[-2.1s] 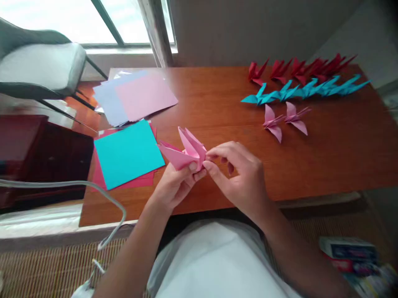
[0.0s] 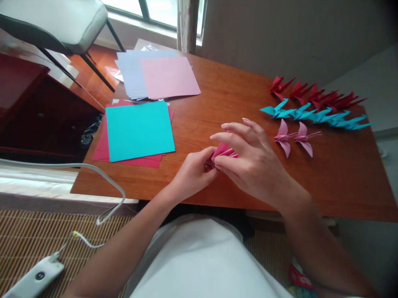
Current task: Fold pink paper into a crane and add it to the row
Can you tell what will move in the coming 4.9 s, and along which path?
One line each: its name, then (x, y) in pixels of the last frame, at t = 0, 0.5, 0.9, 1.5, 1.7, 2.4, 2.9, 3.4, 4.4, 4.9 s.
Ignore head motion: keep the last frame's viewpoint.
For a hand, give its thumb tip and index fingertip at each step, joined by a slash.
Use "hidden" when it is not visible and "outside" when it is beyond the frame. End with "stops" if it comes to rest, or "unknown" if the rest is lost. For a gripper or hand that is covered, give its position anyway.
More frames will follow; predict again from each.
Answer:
pink paper crane: (223, 152) (229, 157) (232, 175) (239, 177) (239, 174) (234, 167) (228, 164) (228, 164) (227, 173) (229, 177)
left hand: (223, 168)/(224, 164) (223, 169)/(229, 158) (227, 176)/(232, 163) (226, 178)/(232, 160) (226, 177)/(231, 157) (222, 173)/(225, 167) (229, 173)/(224, 176) (231, 171)/(224, 172) (231, 170)/(230, 171) (233, 181)/(229, 178)
right hand: (220, 159)/(215, 166) (231, 171)/(239, 143) (235, 173)/(235, 165) (244, 174)/(241, 168) (242, 174)/(240, 162) (240, 174)/(238, 168) (230, 174)/(227, 173) (229, 158)/(226, 164) (236, 155)/(235, 155) (237, 159)/(236, 160)

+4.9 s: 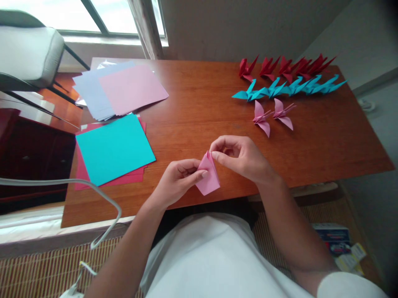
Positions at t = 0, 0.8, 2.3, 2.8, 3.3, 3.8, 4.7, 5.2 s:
pink paper crane: (208, 175) (209, 176) (209, 172) (204, 168) (207, 152) (202, 149) (206, 108) (208, 116)
left hand: (212, 177)/(211, 174) (213, 177)/(211, 177) (211, 171)/(208, 174) (209, 165)/(206, 168) (210, 170)/(203, 165) (207, 165)/(200, 163) (212, 122)/(205, 122) (216, 132)/(210, 134)
right hand: (211, 155)/(211, 156) (212, 156)/(211, 158) (212, 154)/(209, 157) (206, 158)/(205, 159) (210, 153)/(212, 156) (202, 161)/(204, 162) (206, 121)/(209, 119) (211, 120)/(211, 122)

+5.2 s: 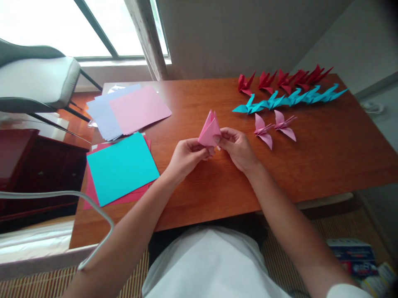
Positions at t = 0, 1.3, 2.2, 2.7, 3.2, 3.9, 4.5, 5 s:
pink paper crane: (210, 133) (219, 147) (220, 152) (214, 142) (210, 145) (204, 150) (202, 147) (200, 148)
left hand: (219, 149)/(214, 150) (219, 152)/(215, 157) (220, 151)/(217, 160) (215, 143)/(212, 151) (212, 138)/(207, 150) (208, 136)/(201, 151) (199, 131)/(197, 138) (198, 130)/(196, 134)
right hand: (214, 138)/(213, 138) (223, 131)/(224, 133) (223, 127)/(224, 141) (215, 134)/(218, 146) (211, 137)/(216, 150) (205, 145)/(207, 150) (200, 152)/(205, 151) (198, 158)/(201, 160)

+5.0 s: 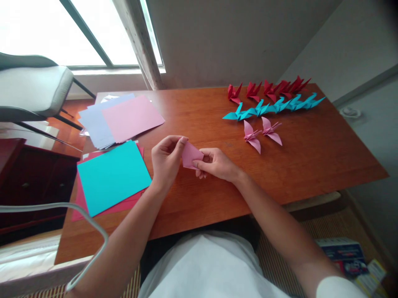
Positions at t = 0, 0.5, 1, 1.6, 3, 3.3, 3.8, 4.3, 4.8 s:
pink paper crane: (192, 156) (202, 143) (207, 148) (208, 148) (208, 146) (208, 143) (208, 145) (208, 149) (210, 151)
left hand: (189, 139)/(188, 142) (205, 148)/(200, 155) (207, 149)/(203, 156) (213, 157)/(210, 159) (211, 154)/(207, 156) (209, 153)/(206, 154) (208, 154)/(205, 156) (205, 156)/(204, 160) (210, 158)/(207, 162)
right hand: (190, 165)/(193, 166) (202, 144)/(203, 152) (208, 142)/(208, 145) (209, 140)/(212, 146) (212, 137)/(210, 144) (204, 145)/(203, 145) (209, 140)/(210, 143) (227, 130)/(226, 131) (214, 139)/(213, 140)

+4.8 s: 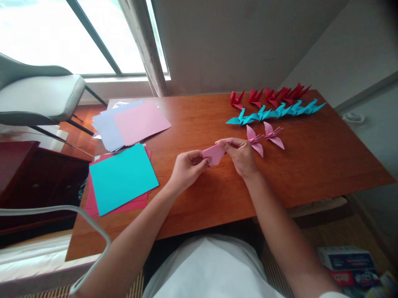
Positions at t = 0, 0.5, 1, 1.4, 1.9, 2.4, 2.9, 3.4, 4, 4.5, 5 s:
pink paper crane: (214, 154) (212, 160) (209, 151) (206, 147) stops
left hand: (214, 161)/(211, 164) (213, 159)/(207, 171) (208, 151)/(207, 163) (204, 147)/(204, 161) (206, 150)/(206, 160) (204, 152)/(198, 152) (208, 153)/(204, 146) (207, 151)/(207, 146) stops
right hand: (218, 142)/(217, 143) (215, 144)/(214, 146) (207, 152)/(211, 156) (207, 151)/(211, 156) (208, 150)/(212, 153) (212, 147)/(211, 149) (209, 152)/(207, 140) stops

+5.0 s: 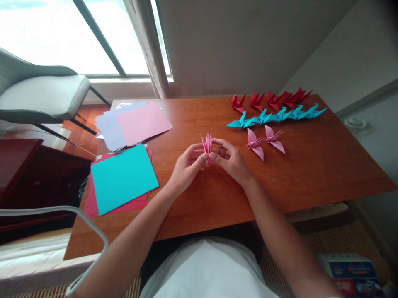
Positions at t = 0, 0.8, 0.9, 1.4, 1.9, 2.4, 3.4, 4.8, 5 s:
right hand: (209, 156)/(207, 143) (208, 155)/(207, 143) (208, 155)/(207, 143) (210, 155)/(208, 143) (210, 154)/(207, 143) (214, 147)/(209, 145) (210, 151)/(210, 150) (215, 151)/(212, 146) (214, 152)/(212, 146)

